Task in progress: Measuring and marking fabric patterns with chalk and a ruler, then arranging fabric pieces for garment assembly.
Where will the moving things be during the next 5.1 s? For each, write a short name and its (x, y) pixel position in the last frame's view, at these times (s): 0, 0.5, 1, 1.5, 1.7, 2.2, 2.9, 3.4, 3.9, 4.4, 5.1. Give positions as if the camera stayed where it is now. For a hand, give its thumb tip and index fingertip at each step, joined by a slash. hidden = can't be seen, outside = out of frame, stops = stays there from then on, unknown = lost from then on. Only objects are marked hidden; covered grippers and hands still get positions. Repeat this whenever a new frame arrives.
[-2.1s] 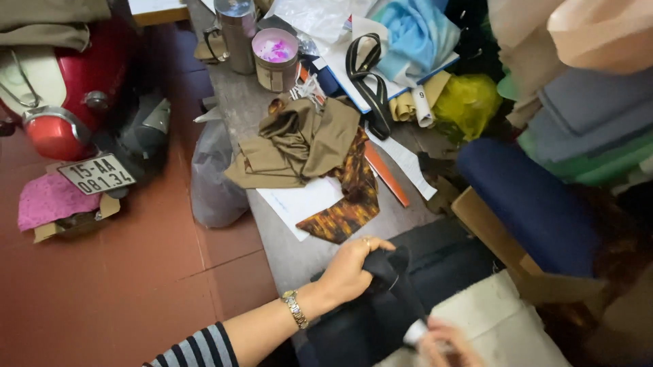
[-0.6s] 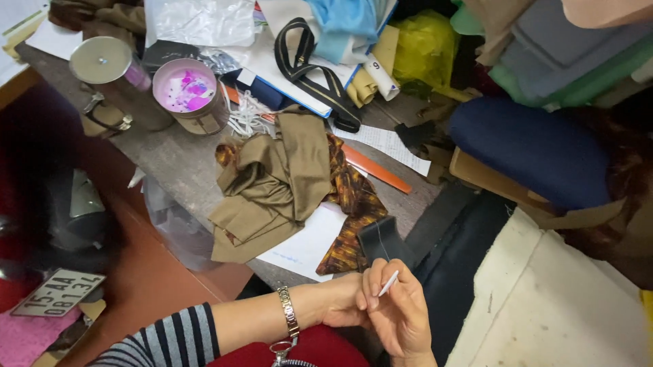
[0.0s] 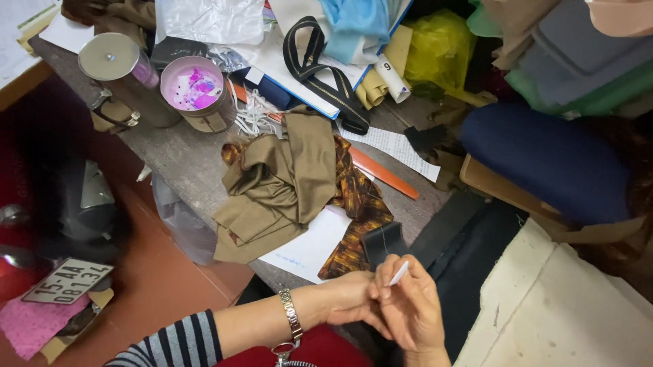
white tailor's chalk: (399, 273) (500, 295) (501, 298) stops
small black collar piece: (386, 245) (391, 263) (391, 263) (386, 263) (402, 242) stops
brown and amber patterned fabric strip: (357, 236) (357, 236) (357, 236) (357, 236) (357, 236) (357, 234) (376, 255) (364, 252) (410, 292) (406, 321) (373, 306)
left hand: (399, 293)/(407, 298) (321, 212)/(322, 214) (305, 198)/(310, 181) (295, 187)/(297, 175) (293, 192)/(297, 184) (327, 222)/(345, 217) (367, 245)/(363, 243) (370, 263)/(359, 264) (317, 277)/(307, 271) (333, 264)/(331, 267) (328, 227)/(324, 224)
right hand: (402, 273)/(397, 282) (510, 299)/(507, 303) (501, 287)/(501, 289) (390, 232)/(386, 228) (347, 247)/(351, 248) (359, 259)/(360, 257) (412, 261)/(404, 252) (388, 284)/(393, 284) (499, 305)/(496, 299) (507, 359)/(501, 363) (409, 270)/(417, 253)

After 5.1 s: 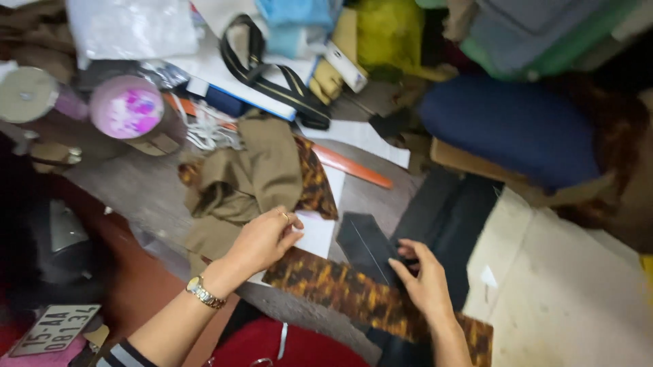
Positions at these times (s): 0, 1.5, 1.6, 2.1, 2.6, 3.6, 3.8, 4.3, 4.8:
small black collar piece: (367, 248) (474, 275) (465, 272) (312, 224) (283, 216) outside outside (498, 299) (530, 292)
olive and amber patterned garment: (253, 178) (313, 225) (313, 228) (310, 218) (294, 213) (378, 259) (431, 287) (322, 221) (316, 206)
left hand: (300, 234)/(297, 231) (242, 180)/(231, 148) (243, 183)/(229, 161) (323, 194)/(329, 194) (239, 210)/(239, 202) (312, 248)/(315, 237) (292, 209)/(299, 215) (270, 157)/(264, 143) (347, 298)/(364, 258)
right hand: (392, 262)/(398, 244) (507, 264)/(500, 246) (490, 251)/(492, 231) (299, 224)/(305, 177) (288, 226)/(292, 187) (520, 329)/(514, 317) outside (505, 257)/(504, 241) (527, 246)/(520, 227)

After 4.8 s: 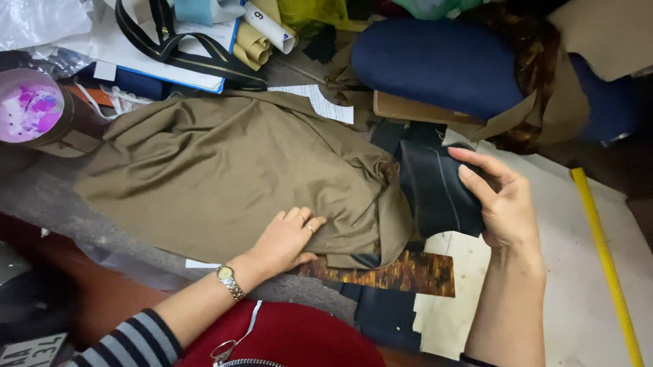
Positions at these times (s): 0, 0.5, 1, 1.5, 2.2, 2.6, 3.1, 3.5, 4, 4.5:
small black collar piece: (441, 190) (430, 212) (380, 175) (355, 150) (393, 126) (323, 202) (422, 235) (512, 212) (366, 264) (430, 263)
olive and amber patterned garment: (260, 173) (266, 164) (247, 174) (252, 173) (282, 151) (255, 158) (255, 140) (338, 234) (267, 213) (263, 208)
left hand: (314, 259)/(324, 218) (140, 158)/(154, 148) (209, 186)/(192, 201) (191, 173)/(186, 173) (121, 115)/(102, 111) (239, 180)/(206, 101) (81, 124)/(17, 75) (198, 123)/(188, 122) (245, 190)/(241, 165) (229, 197)/(217, 168)
right hand: (460, 168)/(454, 153) (433, 192)/(430, 187) (367, 179)/(371, 176) (348, 160)/(349, 159) (401, 107)/(400, 105) (284, 250)/(320, 226) (437, 222)/(434, 216) (535, 239)/(525, 231) (332, 300)/(350, 284) (426, 253)/(424, 253)

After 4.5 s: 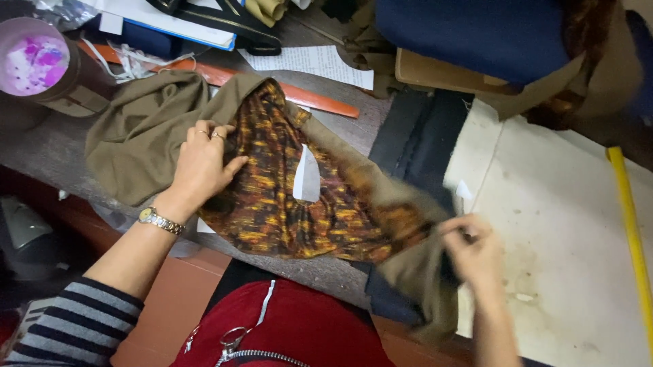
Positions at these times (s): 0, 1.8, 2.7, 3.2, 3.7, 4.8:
small black collar piece: (449, 240) hidden hidden outside outside outside
brown and amber patterned fabric strip: (334, 235) (334, 235) (334, 235) (391, 240) (338, 220) (313, 223)
olive and amber patterned garment: (276, 178) (517, 255) (503, 235) (507, 234) (507, 234) (498, 249)
left hand: (242, 164)/(230, 132) (424, 143)/(442, 150) (571, 188)/(589, 145) (452, 245)/(446, 223) (386, 225)/(369, 215) (508, 194)/(501, 187)

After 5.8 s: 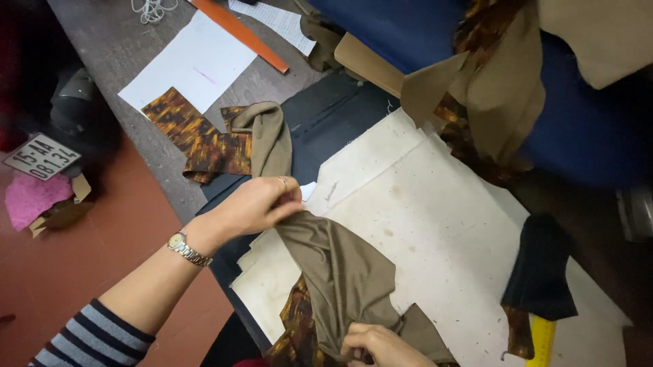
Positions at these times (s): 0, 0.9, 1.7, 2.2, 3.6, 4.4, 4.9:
white tailor's chalk: (307, 191) (304, 85) (299, 94) stops
olive and amber patterned garment: (332, 275) (325, 253) (392, 255) (396, 259) (389, 281) (384, 292) (384, 287)
left hand: (303, 207)/(296, 204) (302, 86)/(298, 80) (345, 153)/(341, 127) (341, 205)/(334, 203) (283, 358)/(301, 292) (246, 363)/(269, 354) (341, 241)/(342, 236)
right hand: (340, 364)/(346, 365) (391, 326)/(392, 332) (504, 245)/(509, 240) (506, 251)/(510, 244) outside outside (472, 260)/(483, 250)

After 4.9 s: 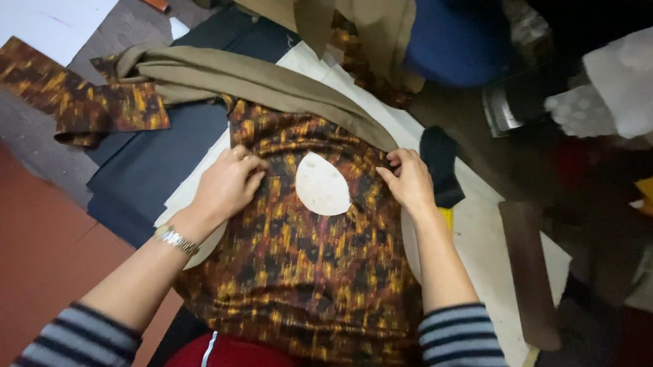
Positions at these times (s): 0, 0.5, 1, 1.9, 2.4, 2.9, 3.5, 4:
olive and amber patterned garment: (311, 214) (315, 212) (320, 210) (318, 219) (324, 219) (322, 210) (322, 210) (317, 213)
left hand: (261, 178)/(261, 173) (264, 172)/(269, 162) (290, 208)/(290, 171) (344, 187)/(358, 174) (343, 187)/(356, 171) (316, 228)/(321, 189) (285, 208)/(271, 169) (282, 173)/(274, 169)
right hand: (381, 171)/(389, 160) (393, 160)/(399, 155) (415, 182)/(410, 172) (401, 174)/(407, 174) (433, 175)/(433, 162) (349, 208)/(363, 181) (341, 221)/(356, 192) (357, 204)/(367, 179)

